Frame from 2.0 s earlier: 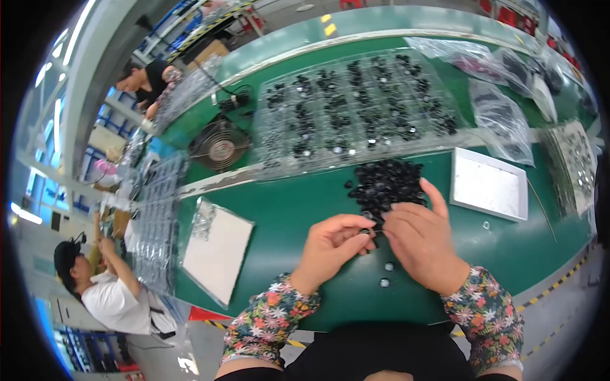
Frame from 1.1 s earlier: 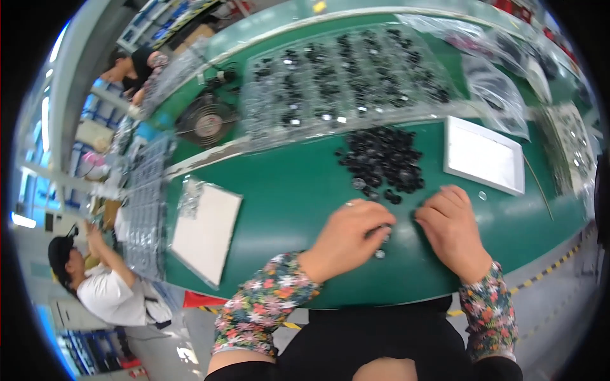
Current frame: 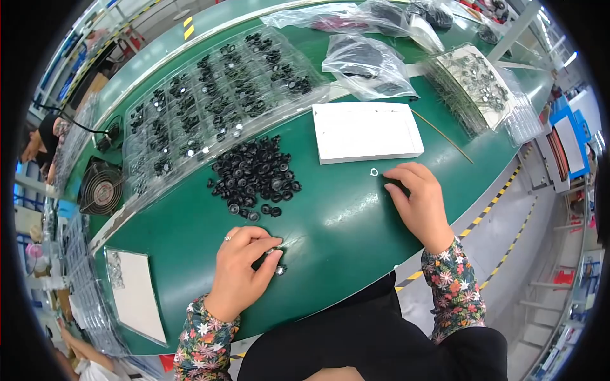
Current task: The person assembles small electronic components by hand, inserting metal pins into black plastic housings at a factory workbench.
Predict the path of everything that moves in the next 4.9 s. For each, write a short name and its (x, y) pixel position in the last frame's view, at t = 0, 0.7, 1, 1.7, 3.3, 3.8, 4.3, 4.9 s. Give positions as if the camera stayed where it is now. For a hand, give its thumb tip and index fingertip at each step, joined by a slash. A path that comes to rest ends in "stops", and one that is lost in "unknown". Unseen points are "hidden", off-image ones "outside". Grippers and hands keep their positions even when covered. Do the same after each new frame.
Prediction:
small white ring: (374, 172) (410, 161) hidden hidden hidden hidden hidden hidden
clear plastic tray with white liner: (135, 293) (135, 293) (135, 293) (135, 293) (149, 289) (148, 287) (156, 297) (153, 297)
bunch of silver drivers with thin wires: (115, 270) (115, 270) (115, 270) (115, 270) (122, 265) (124, 268) (129, 279) (128, 282)
left hand: (279, 254)/(282, 243) (294, 257)/(289, 242) (298, 249)/(291, 232) (241, 230)/(234, 229) (123, 277)/(120, 244) (126, 274)/(123, 260) (129, 282)/(125, 266) (129, 284)/(126, 280)
right hand: (395, 186)/(395, 175) (400, 151)/(403, 150) (396, 128)/(396, 125) (341, 167)/(322, 166) unknown

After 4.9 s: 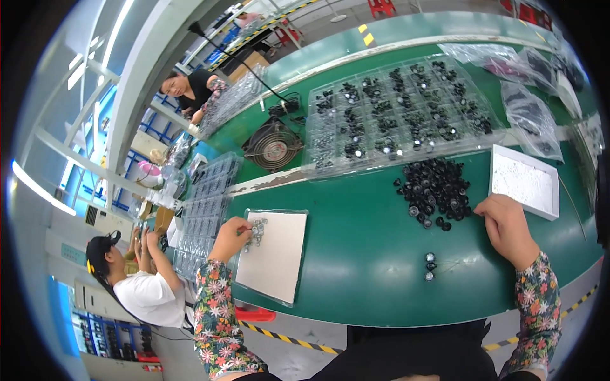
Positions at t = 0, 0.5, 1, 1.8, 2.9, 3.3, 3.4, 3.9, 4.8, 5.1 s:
clear plastic tray with white liner: (272, 255) (272, 255) (275, 250) (274, 253) (274, 253) (274, 253) (274, 253) (288, 252) (221, 234) (390, 127)
bunch of silver drivers with thin wires: (255, 232) (257, 235) (255, 237) (349, 235) (351, 245) stops
single silver driver with thin wires: hidden hidden hidden hidden (253, 244) (310, 222) hidden hidden hidden hidden
left hand: (255, 234)/(254, 230) (252, 235)/(251, 234) (248, 237)/(247, 236) (343, 227)/(340, 226) (256, 250)/(256, 248) (306, 231)/(308, 220) (266, 237)/(264, 227) (261, 248)/(256, 251) (218, 241)/(213, 225) (285, 185)/(281, 141)
right hand: (494, 215)/(487, 213) (494, 216)/(488, 214) (496, 213)/(490, 211) (498, 213)/(492, 211) (496, 213)/(489, 212) (505, 218)/(499, 218) (501, 220)/(494, 220) (493, 203)/(487, 204) (300, 315)/(247, 300) (401, 257)/(369, 213)

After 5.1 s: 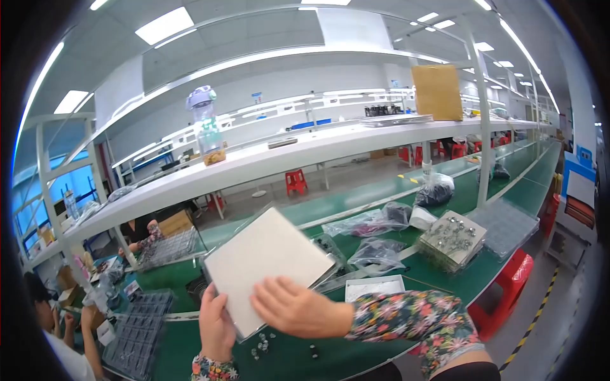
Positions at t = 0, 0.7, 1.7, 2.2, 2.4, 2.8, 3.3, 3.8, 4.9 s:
clear plastic tray with white liner: (267, 269) (392, 87) (384, 120) (381, 120) (381, 120) (383, 119) (404, 117) (381, 120) (381, 106)
single silver driver with thin wires: hidden (304, 286) (285, 310) (283, 309) (285, 308) (285, 309) hidden hidden (286, 307)
left hand: (227, 296)/(225, 278) (298, 286)/(302, 281) (281, 307)/(285, 306) (279, 306)/(283, 305) (281, 306)/(285, 304) (281, 307)/(285, 306) (274, 311)/(278, 310) (280, 306)/(283, 305) (281, 309)/(285, 308)
right hand: (279, 317)/(262, 296) (408, 91)/(400, 89) (405, 116)/(398, 116) (403, 122)/(400, 119) (403, 123)/(401, 120) (399, 115)/(394, 111) (359, 124)/(359, 124) (385, 125)/(389, 113) (395, 102)/(394, 102)

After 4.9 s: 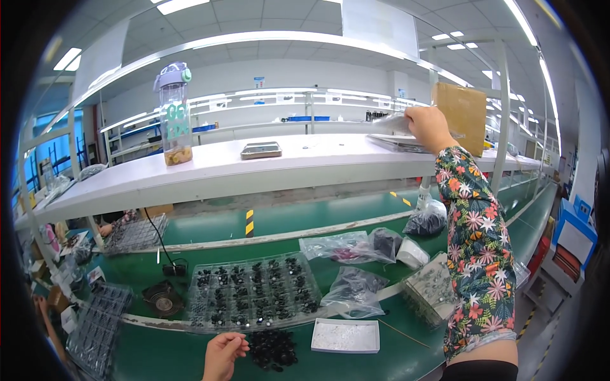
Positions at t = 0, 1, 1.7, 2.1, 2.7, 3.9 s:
clear plastic tray with white liner: (396, 121) (410, 107) (437, 117) (437, 100) (429, 96) (433, 76)
single silver driver with thin wires: (246, 337) (263, 327) hidden hidden hidden hidden
left hand: (240, 339)/(244, 337) (256, 333)/(260, 329) (389, 149)/(387, 139) (388, 149)/(387, 141) (402, 118)/(401, 121) (387, 152)/(377, 138)
right hand: (414, 120)/(412, 120) (428, 118)/(426, 116) (460, 139)/(459, 135) (461, 127)/(460, 123) (473, 115)/(475, 112) (454, 103)/(454, 92)

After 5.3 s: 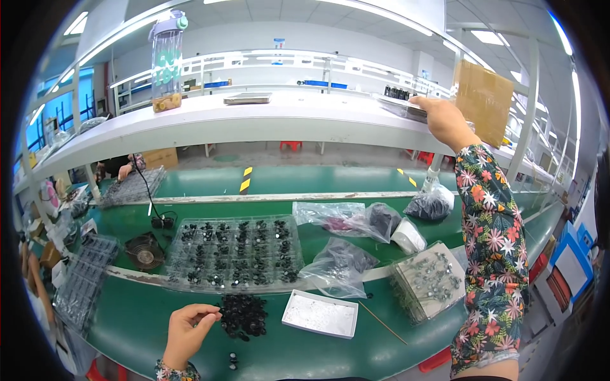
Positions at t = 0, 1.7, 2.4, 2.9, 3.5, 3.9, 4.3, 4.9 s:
single silver driver with thin wires: hidden (198, 325) (198, 325) (198, 325) (198, 325) (200, 324) (198, 326) (213, 332)
left hand: (217, 316)/(221, 312) (218, 350)/(220, 349) (253, 373)/(259, 366) (228, 342)/(230, 340) (232, 357)/(236, 350) (204, 328)/(206, 320) (201, 331)/(202, 325) (220, 338)/(218, 331)
right hand: (437, 113)/(418, 101) (414, 166)/(412, 145) (244, 340)/(234, 332) (269, 322)/(262, 317) (252, 358)/(253, 355) (254, 358)/(254, 356) (248, 349)/(246, 346) (224, 335)/(228, 333)

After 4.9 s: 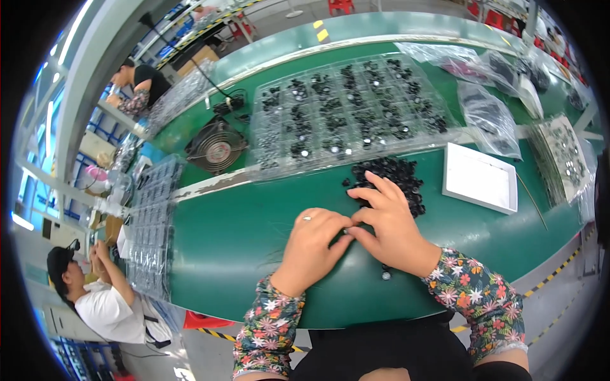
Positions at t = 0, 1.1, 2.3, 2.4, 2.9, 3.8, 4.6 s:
single silver driver with thin wires: (346, 231) (358, 230) (353, 233) (353, 234) (355, 234) (360, 230) (357, 236)
left hand: (352, 235)/(351, 226) (355, 233)/(359, 215) (347, 237)/(355, 223) (346, 237)/(355, 224) (349, 238)/(356, 227) stops
right hand: (358, 231)/(363, 225) (385, 226)/(382, 222) (371, 243)/(370, 233) (369, 243)/(371, 234) (370, 242)/(369, 232) (372, 233)/(376, 233) (472, 173)/(474, 174)

